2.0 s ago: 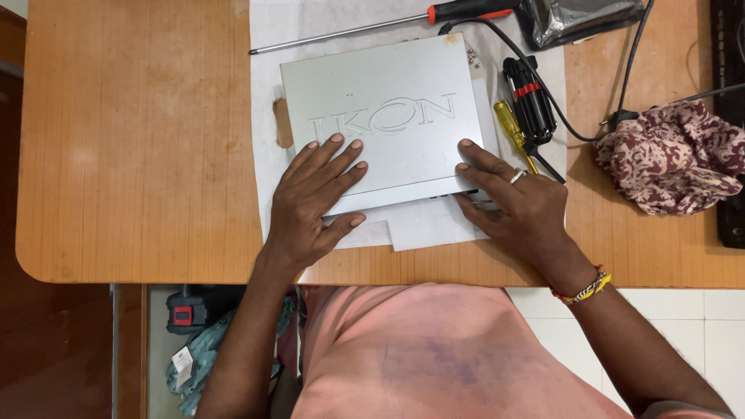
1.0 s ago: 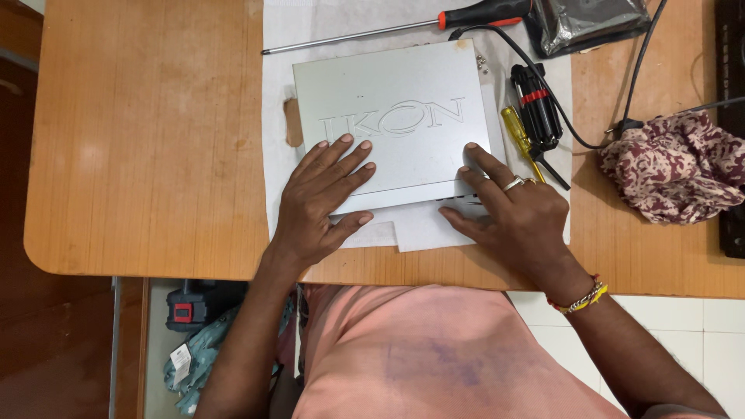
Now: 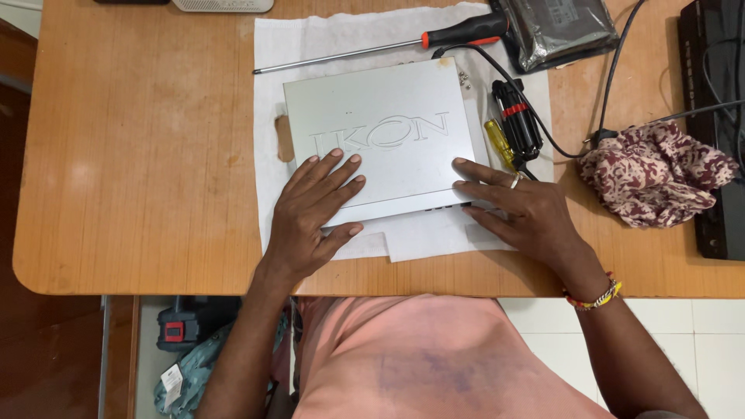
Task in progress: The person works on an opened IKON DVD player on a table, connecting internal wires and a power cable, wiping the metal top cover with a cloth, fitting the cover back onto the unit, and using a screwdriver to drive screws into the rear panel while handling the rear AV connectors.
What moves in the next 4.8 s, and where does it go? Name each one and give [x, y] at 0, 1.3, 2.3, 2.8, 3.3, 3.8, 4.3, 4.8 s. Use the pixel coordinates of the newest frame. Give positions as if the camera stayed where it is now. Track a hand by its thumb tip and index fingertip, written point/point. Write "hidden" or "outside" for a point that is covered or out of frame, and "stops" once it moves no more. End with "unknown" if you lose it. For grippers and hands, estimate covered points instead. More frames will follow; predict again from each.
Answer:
silver IKON DVD player: [378, 141] [378, 141] [379, 144] [384, 142] [390, 139] [410, 120] [398, 133] [401, 140]
left hand: [370, 225]/[364, 182] [386, 222]/[359, 197] [320, 148]/[295, 121] [320, 133]/[304, 141] [317, 124]/[311, 123] [302, 132]/[293, 95] [313, 163]/[293, 117] [329, 168]/[297, 107]
right hand: [469, 213]/[459, 187] [467, 206]/[464, 177] [452, 146]/[470, 119] [442, 133]/[452, 129] [458, 121]/[450, 115] [532, 100]/[515, 74] [486, 137]/[490, 105] [481, 146]/[492, 99]

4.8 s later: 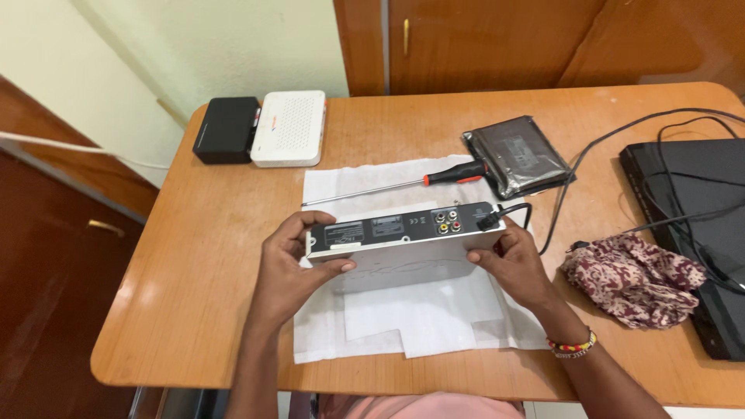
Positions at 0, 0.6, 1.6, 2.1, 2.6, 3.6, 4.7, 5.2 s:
silver IKON DVD player: [405, 249] [412, 253] [401, 239] [409, 236] [419, 235] [400, 241] [395, 246] [392, 243]
left hand: [354, 266]/[335, 226] [441, 253]/[420, 219] [518, 215]/[485, 214] [507, 223]/[529, 203] [509, 201]/[529, 199] [501, 187]/[502, 156] [485, 240]/[488, 192] [486, 238]/[483, 196]
right hand: [469, 255]/[472, 222] [467, 258]/[472, 224] [507, 259]/[516, 246] [490, 210]/[495, 200] [480, 210]/[479, 214] [483, 210]/[480, 208] [509, 214]/[503, 207] [498, 209]/[493, 206]

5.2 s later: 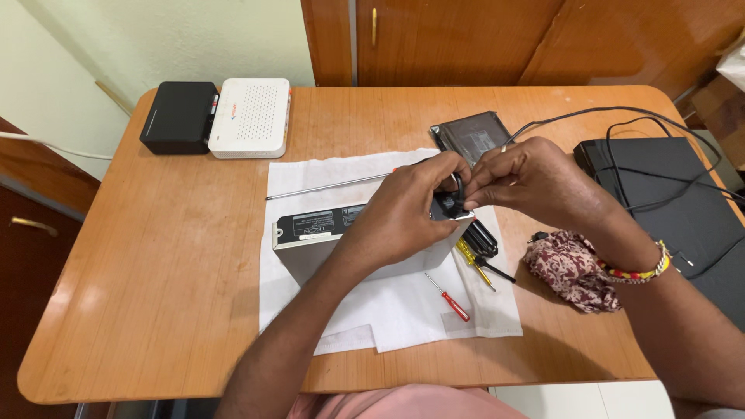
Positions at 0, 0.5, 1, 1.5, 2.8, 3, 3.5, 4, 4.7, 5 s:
yellow-handled screwdriver: [474, 263] [474, 263] [474, 263] [474, 263] [474, 263] [474, 263] [465, 241] [470, 236] [525, 151] [523, 143]
right hand: [472, 200]/[467, 197] [471, 203]/[465, 195] [477, 205]/[466, 192] [474, 210]/[466, 198] [478, 207]/[481, 193] [504, 218]/[505, 208] [483, 259]/[490, 264] [471, 247]/[478, 246] [517, 178]/[516, 100] [511, 157]/[518, 91]

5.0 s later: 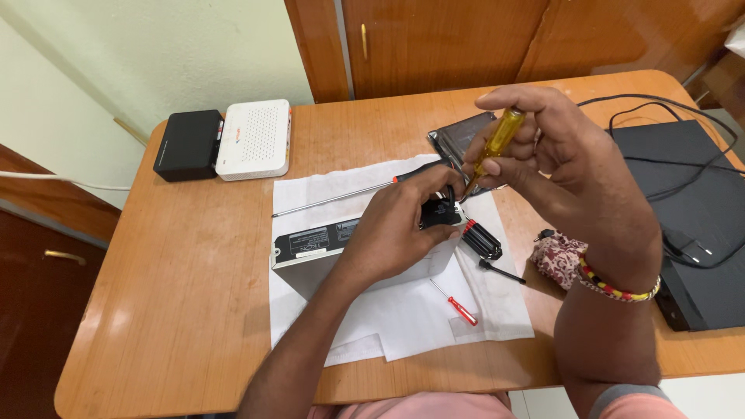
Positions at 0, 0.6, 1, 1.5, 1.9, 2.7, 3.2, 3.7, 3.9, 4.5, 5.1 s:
yellow-handled screwdriver: [495, 148] [492, 150] [488, 155] [487, 156] [481, 160] stops
right hand: [486, 162]/[484, 99] [487, 168]/[482, 105] [481, 174]/[474, 110] [482, 174]/[473, 116] [473, 180]/[471, 121] [471, 170]/[464, 110] [456, 173]/[455, 123] [460, 166]/[457, 113] [483, 172]/[473, 109] [461, 173]/[453, 116] [477, 175]/[465, 111]

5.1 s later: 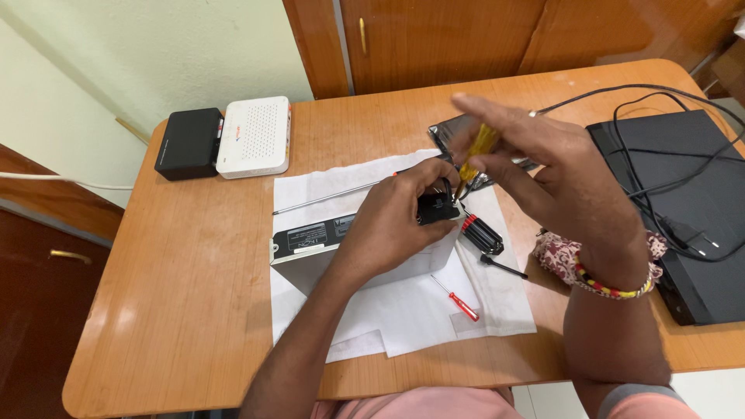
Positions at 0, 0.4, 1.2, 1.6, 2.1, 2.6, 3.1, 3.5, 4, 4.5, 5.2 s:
right hand: [477, 168]/[463, 103] [475, 167]/[461, 104] [459, 171]/[453, 126] [472, 169]/[443, 118] [463, 163]/[454, 112] [468, 170]/[447, 108] [462, 162]/[447, 120] [468, 172]/[446, 135] [467, 164]/[448, 134] [463, 165]/[451, 134] [483, 146]/[480, 91]

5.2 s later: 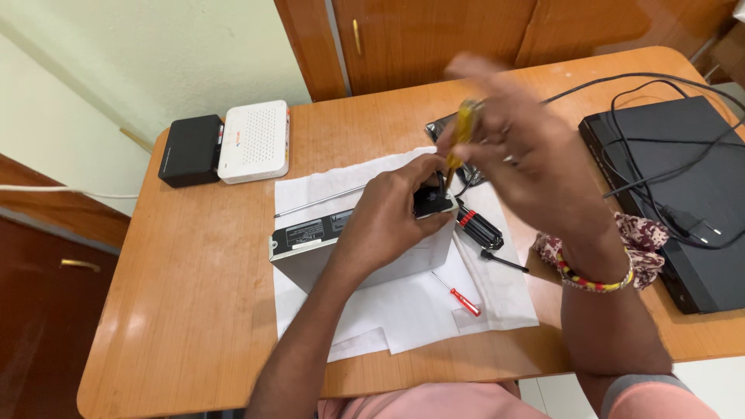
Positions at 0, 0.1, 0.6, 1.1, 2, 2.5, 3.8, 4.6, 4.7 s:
silver IKON DVD player: [362, 237] [361, 238] [367, 239] [389, 230] [374, 242] [369, 243] [366, 240] [359, 250] [357, 251]
yellow-handled screwdriver: [460, 140] [508, 106] [502, 210] [484, 178] [448, 182] [432, 183] [493, 171] [386, 212] [380, 209]
left hand: [453, 220]/[445, 171] [452, 220]/[448, 164] [426, 233]/[411, 187] [360, 245]/[335, 205] [346, 256]/[324, 218] [343, 259]/[320, 222] [338, 256]/[317, 218] [362, 248]/[335, 226] [362, 249]/[333, 229]
right hand: [473, 141]/[467, 86] [509, 119]/[519, 57] [468, 215]/[454, 188] [466, 182]/[459, 175] [448, 179]/[433, 181] [439, 195]/[429, 187] [478, 182]/[475, 172] [374, 236]/[363, 229] [368, 236]/[357, 228]

